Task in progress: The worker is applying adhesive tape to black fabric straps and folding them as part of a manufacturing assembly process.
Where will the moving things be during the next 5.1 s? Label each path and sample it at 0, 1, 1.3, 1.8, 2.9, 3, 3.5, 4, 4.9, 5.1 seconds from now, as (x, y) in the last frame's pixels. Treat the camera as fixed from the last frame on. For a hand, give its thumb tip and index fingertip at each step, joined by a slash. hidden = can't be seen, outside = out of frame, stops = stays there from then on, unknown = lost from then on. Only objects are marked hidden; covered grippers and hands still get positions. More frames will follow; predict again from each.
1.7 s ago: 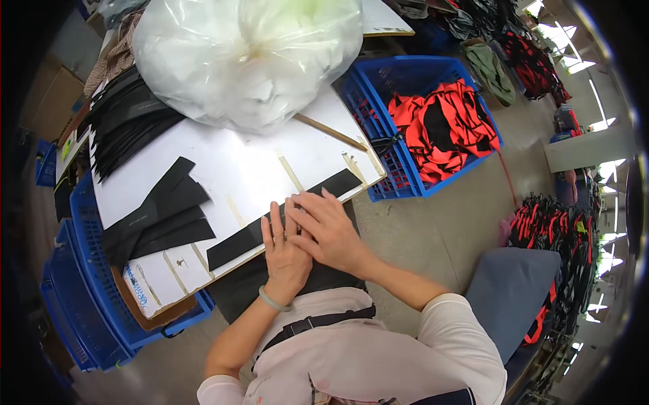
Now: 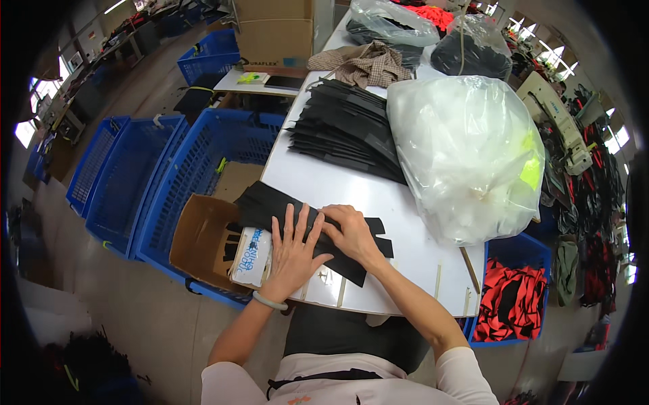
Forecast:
large stack of black fabric straps: (347, 130) (341, 146) (330, 161) (338, 147) (348, 151) stops
black fabric strap: hidden hidden hidden hidden (358, 228) (369, 239) (391, 263) (397, 255) (398, 252) (387, 251)
left hand: (329, 258)/(321, 216) (331, 258)/(314, 220) (326, 252)/(311, 212) (329, 247)/(314, 217) (369, 234)/(375, 217) (375, 236)/(387, 227) (400, 257)/(403, 259) (411, 240)/(415, 252) (411, 241)/(412, 256) (390, 223)/(393, 254)
right hand: (329, 218)/(329, 206) (354, 99)/(366, 96) (342, 112)/(355, 109) (361, 203)/(361, 175) (381, 230)/(378, 228) (387, 253)/(388, 253) (405, 290)/(404, 298) (401, 291)/(402, 292) (402, 294)/(413, 283) (436, 257)/(444, 250)

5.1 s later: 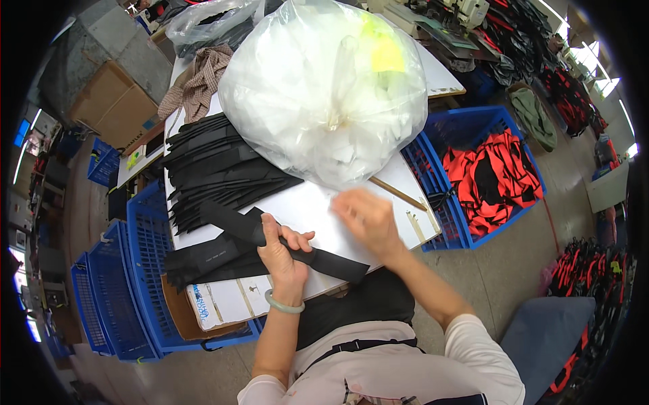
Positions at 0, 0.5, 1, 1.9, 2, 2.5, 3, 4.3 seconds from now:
black fabric strap: (279, 241) (281, 250) (303, 245) (337, 248) (343, 252) (348, 254) (338, 258) (303, 256)
translucent white strip: hidden hidden (330, 223) (370, 254) (376, 258) (380, 264) (376, 266) (346, 277)
left hand: (264, 216)/(287, 240) (279, 225)/(292, 245) (328, 233)/(330, 223) (368, 253)/(362, 258) (376, 258)/(370, 263) (378, 261)/(371, 266) (368, 266)/(369, 255) (266, 222)/(298, 238)
right hand: (334, 213)/(339, 201) (350, 157)/(360, 151) (358, 236)/(364, 231) (421, 264)/(421, 249) (403, 261)/(400, 246) (420, 261)/(425, 260) (380, 258)/(376, 253) (349, 284)/(362, 278)

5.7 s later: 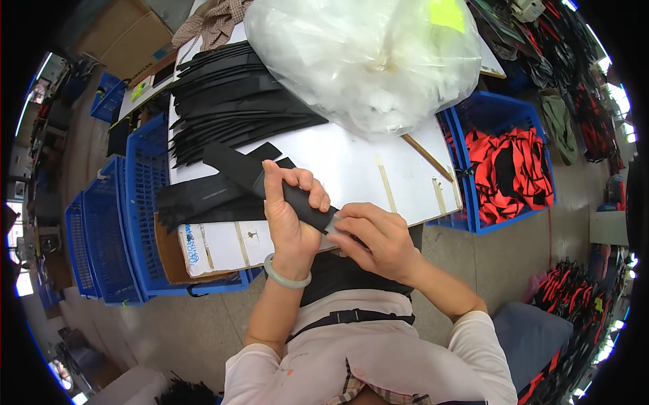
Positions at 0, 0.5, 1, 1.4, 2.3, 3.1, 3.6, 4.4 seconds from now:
black fabric strap: (299, 202) (298, 204) (291, 205) (297, 208) (313, 212) (311, 198) (339, 210) (355, 185)
translucent white strip: (333, 225) (327, 224) (319, 220) hidden hidden hidden hidden hidden
left hand: (258, 166)/(290, 185) (255, 162)/(285, 185) (248, 163)/(279, 183) (258, 164)/(286, 185) (347, 218)/(340, 220) (342, 192)/(348, 192) (368, 230)/(365, 239) (344, 233)/(352, 225)
right hand: (339, 237)/(346, 230) (335, 236)/(335, 222) (325, 265)/(326, 230) (318, 264)/(319, 231) (337, 247)/(336, 232) (366, 223)/(374, 196) (341, 228)/(351, 209) (390, 209)/(398, 203)

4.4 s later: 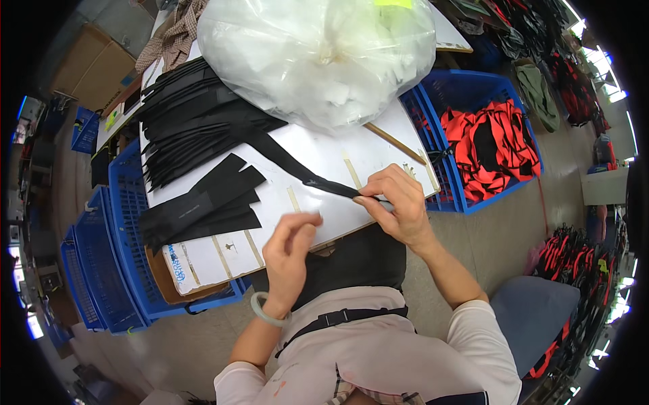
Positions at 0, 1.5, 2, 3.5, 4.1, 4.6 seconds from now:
black fabric strap: (319, 183) (336, 219) (332, 219) (342, 217) (335, 217) (350, 227)
left hand: (313, 234)/(321, 224) (356, 235)/(359, 209) (357, 235)/(359, 210) (350, 233)/(357, 209) (362, 233)/(362, 210) (355, 232)/(358, 213)
right hand: (360, 202)/(366, 195) (381, 221)/(372, 208) (381, 221)/(372, 208) (395, 191)/(412, 180) (407, 187)/(421, 179) (409, 195)/(417, 189)

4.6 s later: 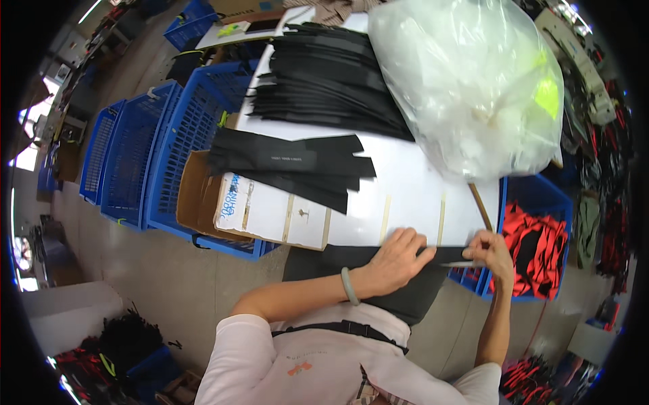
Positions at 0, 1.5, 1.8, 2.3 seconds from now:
black fabric strap: (421, 257) (283, 158) stops
black fabric strap: hidden (348, 156) (366, 183) (367, 175)
left hand: (419, 264)/(432, 250) (359, 150)/(383, 136) (382, 183)/(403, 180) (371, 144)/(385, 165)
right hand: (468, 257)/(477, 256) (391, 193)/(399, 188) (394, 230)/(397, 233) (392, 218)/(397, 212)

